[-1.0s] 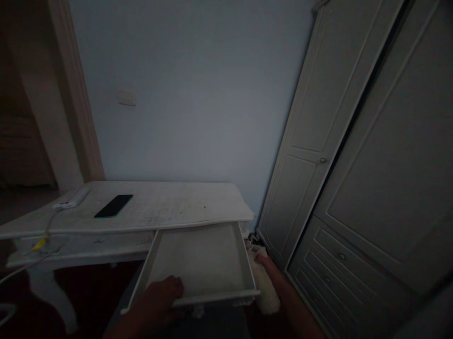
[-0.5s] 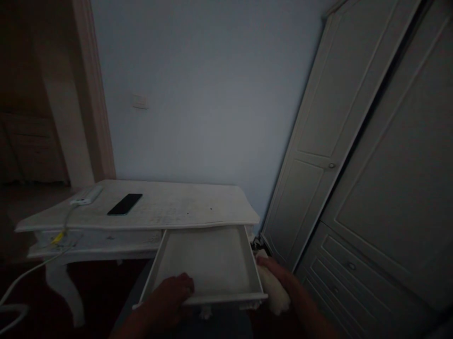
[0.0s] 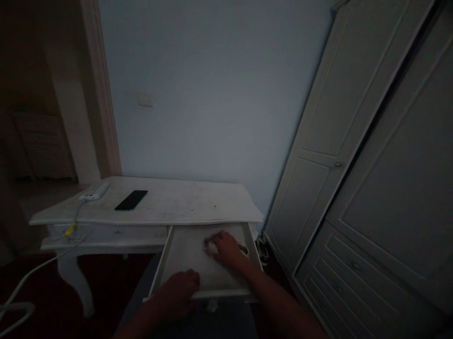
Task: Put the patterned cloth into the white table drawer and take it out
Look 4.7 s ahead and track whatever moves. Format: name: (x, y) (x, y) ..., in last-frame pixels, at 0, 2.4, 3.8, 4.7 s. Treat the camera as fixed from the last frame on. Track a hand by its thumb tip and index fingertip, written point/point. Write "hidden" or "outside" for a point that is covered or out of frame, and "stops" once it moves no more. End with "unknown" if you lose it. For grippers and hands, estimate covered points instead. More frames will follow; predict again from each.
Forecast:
patterned cloth: (214, 248) hidden (184, 243) (198, 238)
white table drawer: (207, 266) (208, 257) (211, 263) (208, 260)
left hand: (197, 305)/(199, 295) (202, 293)/(202, 255) (200, 300)/(195, 291) (203, 301)/(201, 291)

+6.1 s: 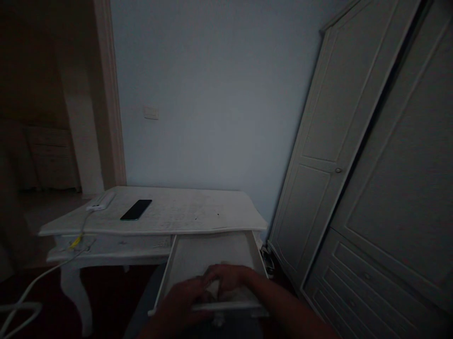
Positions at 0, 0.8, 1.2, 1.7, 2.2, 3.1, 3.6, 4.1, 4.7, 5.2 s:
patterned cloth: (213, 286) (181, 267) (225, 289) (221, 248) (184, 272) (211, 283) (206, 283) (207, 286) (261, 273) (201, 287)
white table drawer: (214, 266) (214, 271) (213, 271) (211, 274) (216, 270) (217, 253) (218, 252) (217, 253) (214, 255) (218, 254)
left hand: (207, 317)/(203, 308) (205, 317)/(202, 308) (208, 315)/(202, 310) (174, 317)/(183, 290) (174, 306)/(172, 287) (182, 271)/(172, 251) (197, 262)/(200, 253) (213, 264)/(211, 266) (207, 272)/(208, 265) (210, 247)/(212, 267)
right hand: (216, 298)/(202, 290) (183, 286)/(175, 263) (229, 298)/(215, 292) (221, 249)/(221, 234) (178, 263)/(175, 252) (212, 303)/(203, 283) (171, 312)/(169, 302) (182, 315)/(183, 308) (259, 279)/(253, 268) (171, 311)/(169, 307)

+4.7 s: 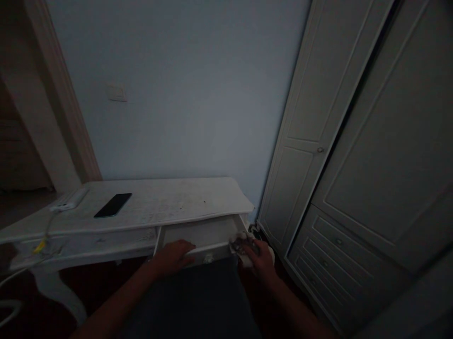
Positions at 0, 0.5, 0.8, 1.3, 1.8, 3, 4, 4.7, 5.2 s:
patterned cloth: (247, 251) (190, 270) (185, 268) (201, 243) (242, 268) (218, 265) hidden (237, 253) (219, 259)
left hand: (194, 257)/(196, 250) (195, 234)/(200, 252) (193, 230)/(203, 250) (192, 230)/(199, 244) (199, 254)/(193, 257) (189, 264)/(192, 255) stops
right hand: (245, 256)/(239, 247) (160, 297)/(158, 293) (166, 287)/(160, 284) (195, 259)/(190, 252) (241, 268)/(235, 264) (218, 273)/(217, 267) unknown

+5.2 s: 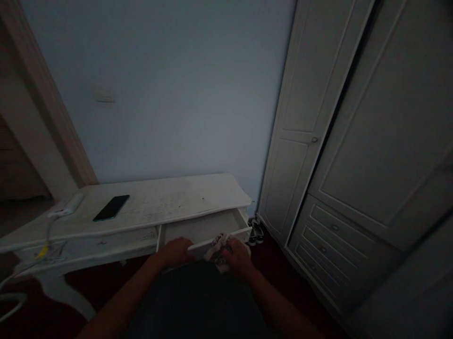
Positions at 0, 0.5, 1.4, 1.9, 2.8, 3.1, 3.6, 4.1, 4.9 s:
patterned cloth: (220, 251) (201, 248) (169, 283) (173, 279) (237, 245) (221, 252) (214, 251) (224, 244) (178, 244)
white table drawer: (202, 234) (204, 231) (204, 234) (204, 234) (203, 234) (204, 234) (202, 233) (202, 235) (203, 248)
left hand: (192, 258)/(192, 251) (192, 230)/(195, 243) (193, 227)/(200, 245) (194, 228)/(201, 246) (193, 255)/(195, 254) (193, 256)/(196, 252) (192, 257)/(196, 250) (187, 261)/(195, 249) (197, 284)/(198, 274)
right hand: (224, 257)/(222, 252) (204, 259)/(203, 249) (159, 290)/(161, 281) (166, 283)/(169, 274) (233, 253)/(236, 244) (224, 262)/(224, 251) (214, 264)/(214, 251) (225, 257)/(225, 243) (183, 250)/(174, 238)

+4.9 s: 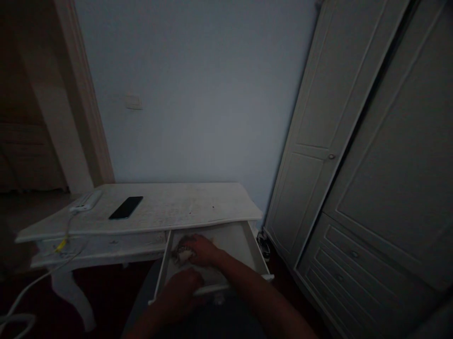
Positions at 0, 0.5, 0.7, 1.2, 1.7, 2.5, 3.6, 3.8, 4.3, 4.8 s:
patterned cloth: (185, 252) (228, 244) (209, 237) (200, 268) (186, 247) (196, 238) (223, 258) (196, 249) (224, 245) (230, 265)
left hand: (203, 300)/(204, 289) (203, 304)/(201, 300) (205, 303)/(204, 301) (204, 303)/(209, 289) (206, 302)/(207, 296) (208, 302)/(210, 296) (215, 259)/(220, 247) (197, 247)/(196, 240) (226, 239)/(221, 230) (228, 271)/(236, 269)
right hand: (189, 260)/(181, 245) (229, 248)/(226, 234) (209, 242)/(211, 231) (209, 282)/(197, 264) (186, 263)/(188, 239) (192, 246)/(198, 233) (214, 307)/(221, 290) (215, 307)/(223, 290) (212, 307)/(221, 294) (209, 309)/(217, 290)

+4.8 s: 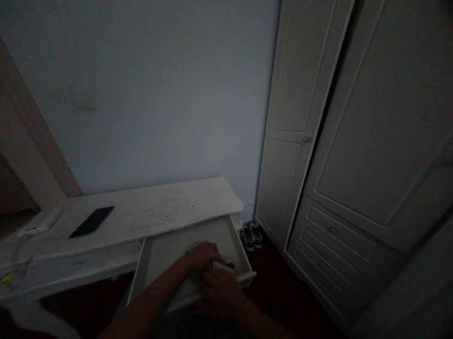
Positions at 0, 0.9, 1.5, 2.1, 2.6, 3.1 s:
patterned cloth: (214, 261) (177, 257) (214, 244) (174, 279) (181, 245) (223, 261)
left hand: (213, 267)/(221, 263) (168, 257)/(179, 245) (211, 248)/(216, 235) (171, 283)/(185, 264) (181, 238)/(181, 236) (220, 265)/(222, 258)

